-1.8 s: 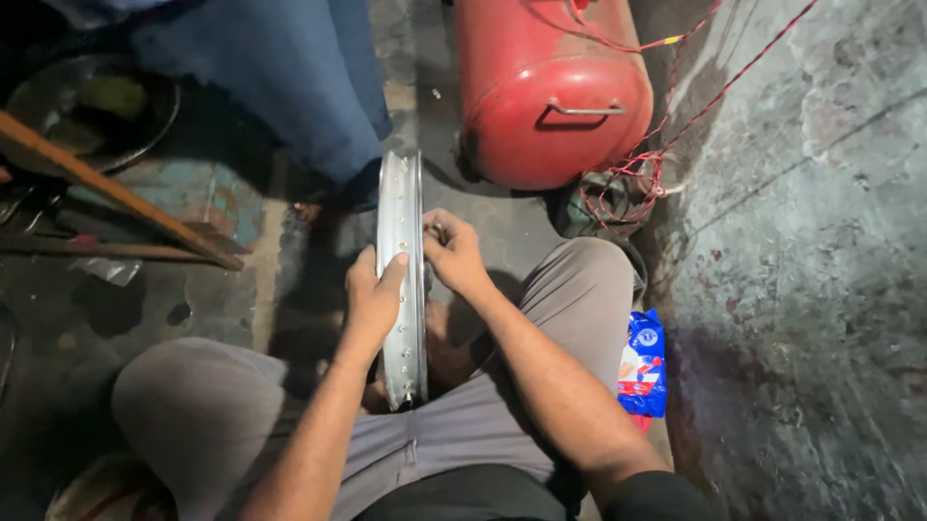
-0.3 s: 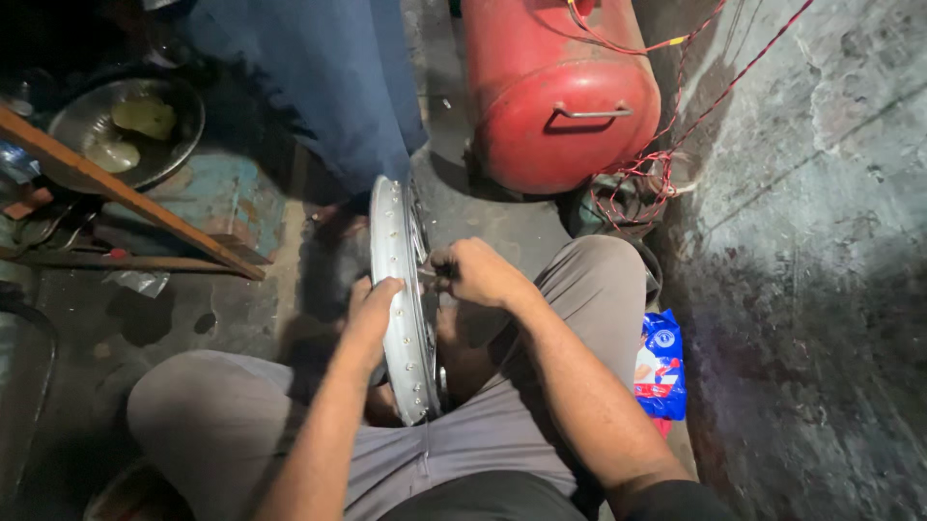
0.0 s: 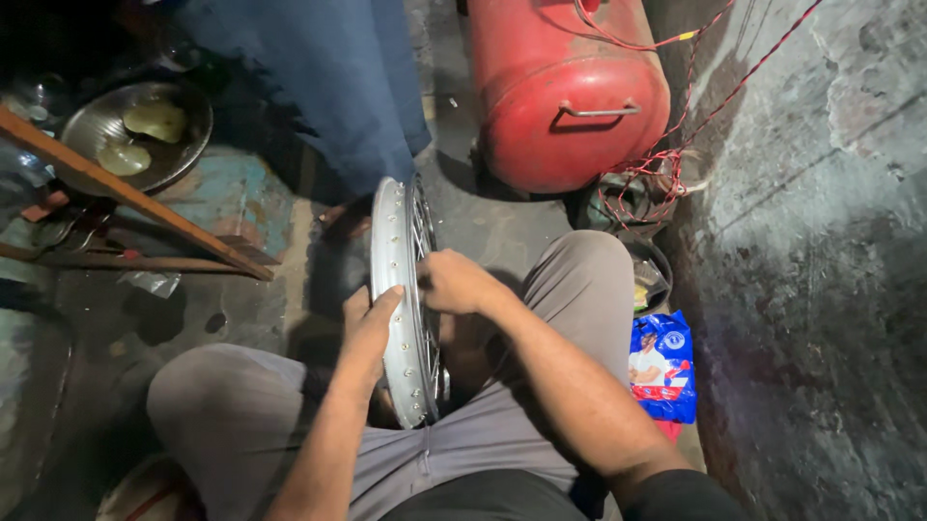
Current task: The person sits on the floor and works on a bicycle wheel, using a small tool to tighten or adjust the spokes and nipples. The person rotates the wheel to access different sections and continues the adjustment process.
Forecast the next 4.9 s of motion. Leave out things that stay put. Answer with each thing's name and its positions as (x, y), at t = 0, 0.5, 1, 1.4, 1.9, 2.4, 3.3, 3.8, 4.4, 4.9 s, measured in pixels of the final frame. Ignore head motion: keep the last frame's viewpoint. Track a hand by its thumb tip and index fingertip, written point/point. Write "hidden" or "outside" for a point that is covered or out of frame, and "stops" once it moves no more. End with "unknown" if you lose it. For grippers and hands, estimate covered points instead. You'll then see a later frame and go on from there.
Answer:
silver spoked wheel: (407, 301) (406, 300) (407, 299) (407, 300) (407, 298) (406, 297) (405, 299) (412, 295) (442, 289) (438, 288)
small metal spoke wrench: (423, 282) (423, 277) (426, 298) (427, 292) (428, 278) (429, 264) (435, 266) (449, 250) (464, 230) (459, 233)
left hand: (397, 289)/(406, 285) (397, 292)/(405, 289) (398, 290)/(403, 291) (398, 290)/(404, 284) (398, 290)/(403, 286) (396, 290)/(397, 281) (401, 326)/(412, 319) (404, 300)/(410, 294) (439, 285)/(439, 262) (433, 279)/(441, 269)
right hand: (422, 293)/(421, 285) (419, 293)/(423, 281) (432, 314)/(427, 307) (438, 299)/(435, 293) (423, 320)/(414, 306) (436, 271)/(431, 263) (445, 279)/(440, 257) (402, 262)/(418, 276) (443, 229)/(442, 246) (438, 230)/(435, 247)

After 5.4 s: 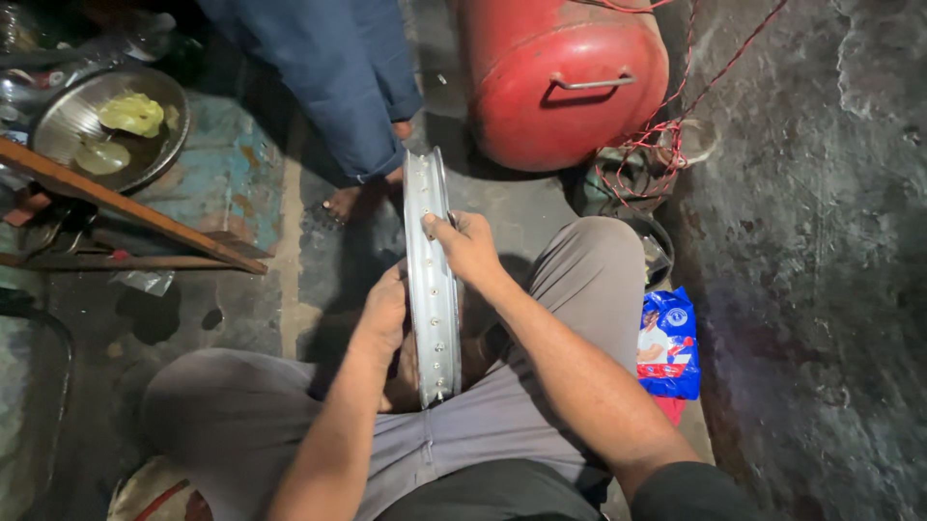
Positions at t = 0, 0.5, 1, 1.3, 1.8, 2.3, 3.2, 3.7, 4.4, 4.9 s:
silver spoked wheel: (433, 276) (428, 273) (404, 274) (396, 280) (396, 279) (394, 280) (404, 284) (444, 273) (445, 273) (436, 273)
small metal spoke wrench: (452, 220) (449, 218) (423, 237) (407, 250) (406, 246) (407, 242) (418, 246) (479, 188) (477, 190) (469, 194)
left hand: (423, 266)/(438, 256) (431, 311)/(428, 310) (391, 265)/(400, 262) (376, 269)/(370, 265) (377, 271)/(366, 271) (376, 272)/(367, 272) (390, 261)/(399, 264) (432, 249)/(445, 237) (422, 236)/(446, 235) (409, 238)/(445, 245)
right hand: (428, 218)/(428, 237) (429, 213)/(426, 234) (421, 224)/(414, 234) (390, 257)/(385, 242) (385, 262)/(380, 239) (383, 264)/(377, 236) (403, 251)/(403, 235) (457, 183)/(467, 174) (455, 185)/(462, 173) (446, 188)/(452, 186)

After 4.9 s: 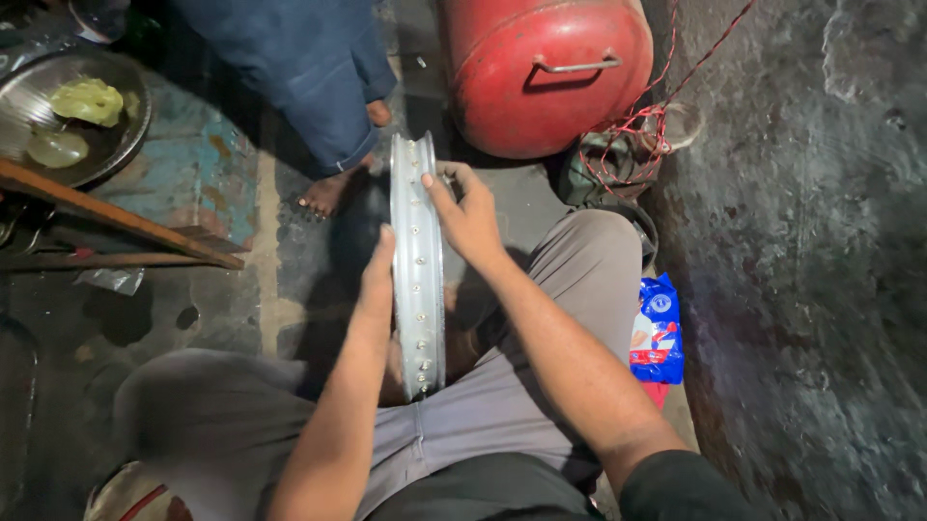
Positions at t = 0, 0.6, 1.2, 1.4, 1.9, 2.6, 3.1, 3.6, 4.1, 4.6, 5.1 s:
silver spoked wheel: (419, 266) (381, 266) (382, 266) (379, 264) (379, 264) (396, 275) (391, 273) (393, 275) (382, 274) (367, 277) (365, 278)
small metal spoke wrench: (450, 184) (399, 250) (400, 243) (399, 248) (408, 237) (413, 210) (407, 217) (411, 218) (416, 208) (388, 242) (389, 260)
left hand: (390, 231)/(427, 237) (363, 246)/(365, 235) (367, 247)/(369, 236) (365, 250)/(365, 235) (350, 261)/(380, 261) (374, 251)/(387, 233) (377, 251)/(384, 243) (375, 253)/(382, 240) (344, 247)/(377, 247) (353, 254)/(348, 240) (351, 257)/(354, 245)
right hand: (427, 178)/(433, 176) (383, 258)/(383, 247) (376, 250)/(372, 233) (381, 255)/(378, 244) (392, 245)/(392, 247) (389, 209)/(396, 232) (382, 215)/(400, 238) (381, 216)/(398, 236) (400, 212)/(404, 227) (368, 258)/(366, 247) (367, 276)/(357, 263)

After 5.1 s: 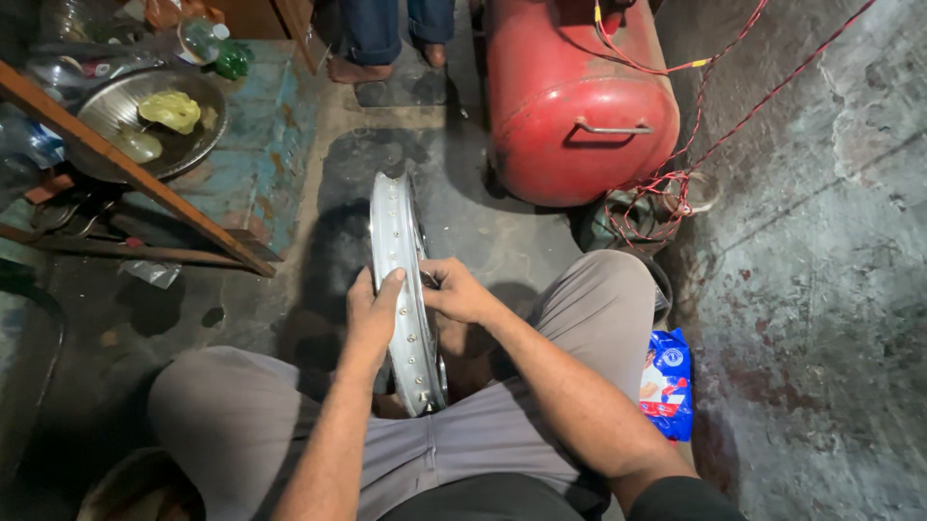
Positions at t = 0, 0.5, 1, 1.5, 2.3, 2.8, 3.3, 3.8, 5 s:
silver spoked wheel: (406, 294) (405, 294) (405, 295) (415, 298) (454, 291) (451, 293) (447, 290) (411, 290) (409, 292)
left hand: (399, 273)/(400, 262) (399, 273)/(400, 266) (401, 306)/(390, 294) (411, 278)/(415, 273) (439, 254)/(454, 249) (440, 255)/(453, 253) (450, 268)/(450, 245) (401, 261)/(390, 243) (397, 260)/(388, 253)
right hand: (407, 293)/(399, 280) (401, 292)/(394, 274) (405, 294)/(399, 274) (426, 251)/(432, 276) (472, 215)/(475, 241) (470, 216)/(473, 242) (466, 220)/(464, 242) (412, 279)/(407, 266) (412, 275)/(420, 266)

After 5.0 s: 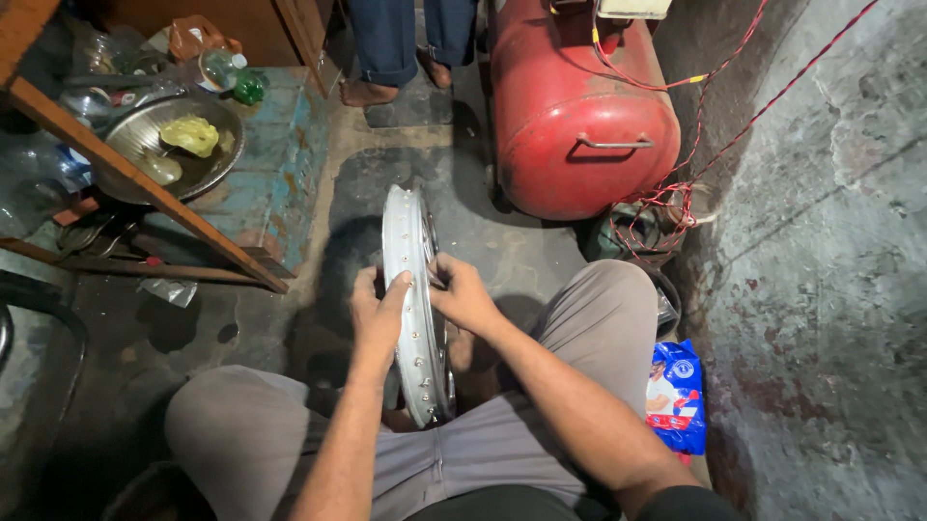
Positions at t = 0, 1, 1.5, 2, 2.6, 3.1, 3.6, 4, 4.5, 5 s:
small metal spoke wrench: (436, 279) (449, 317) (466, 290) (470, 280) (458, 273) (451, 274) (452, 274) (450, 275) (445, 297) (457, 315)
left hand: (406, 274)/(397, 267) (409, 264)/(408, 247) (411, 274)/(411, 262) (411, 278)/(414, 262) (414, 263)/(424, 254) (418, 275)/(407, 266) (418, 274)/(408, 265) (419, 296)/(404, 289) (407, 260)/(413, 266) (384, 255)/(424, 264)
right hand: (420, 288)/(428, 280) (425, 333)/(428, 340) (440, 303)/(458, 313) (441, 287)/(456, 301) (433, 286)/(438, 277) (424, 287)/(418, 273) (431, 293)/(422, 279) (424, 294)/(416, 277) (439, 299)/(437, 309) (430, 332)/(432, 336)

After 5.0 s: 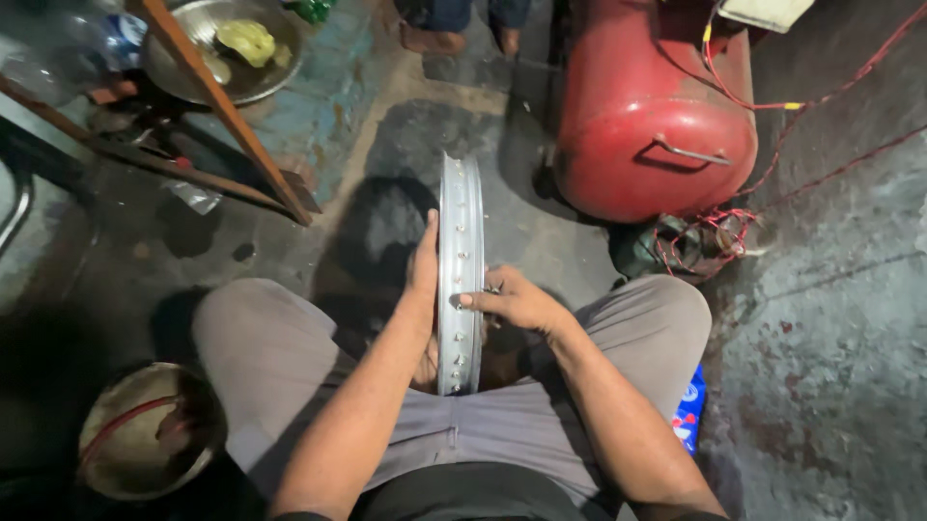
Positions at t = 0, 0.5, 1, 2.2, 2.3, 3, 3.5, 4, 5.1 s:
small metal spoke wrench: (492, 289) (534, 240) (524, 243) (486, 249) (487, 246) (489, 244) (503, 237) (495, 241) (484, 281)
left hand: (431, 212)/(466, 231) (446, 222)/(470, 219) (448, 225)/(472, 233) (462, 246)/(457, 239) (463, 245)/(459, 241) (461, 245)/(456, 238) (437, 276)/(457, 261) (448, 283)/(454, 263) (454, 283)/(453, 273)
right hand: (464, 300)/(462, 304) (507, 236)/(513, 260) (495, 241)/(510, 262) (458, 256)/(452, 237) (457, 253)/(455, 230) (457, 253)/(457, 229) (481, 240)/(483, 243) (478, 244)/(479, 245) (465, 302)/(454, 280)

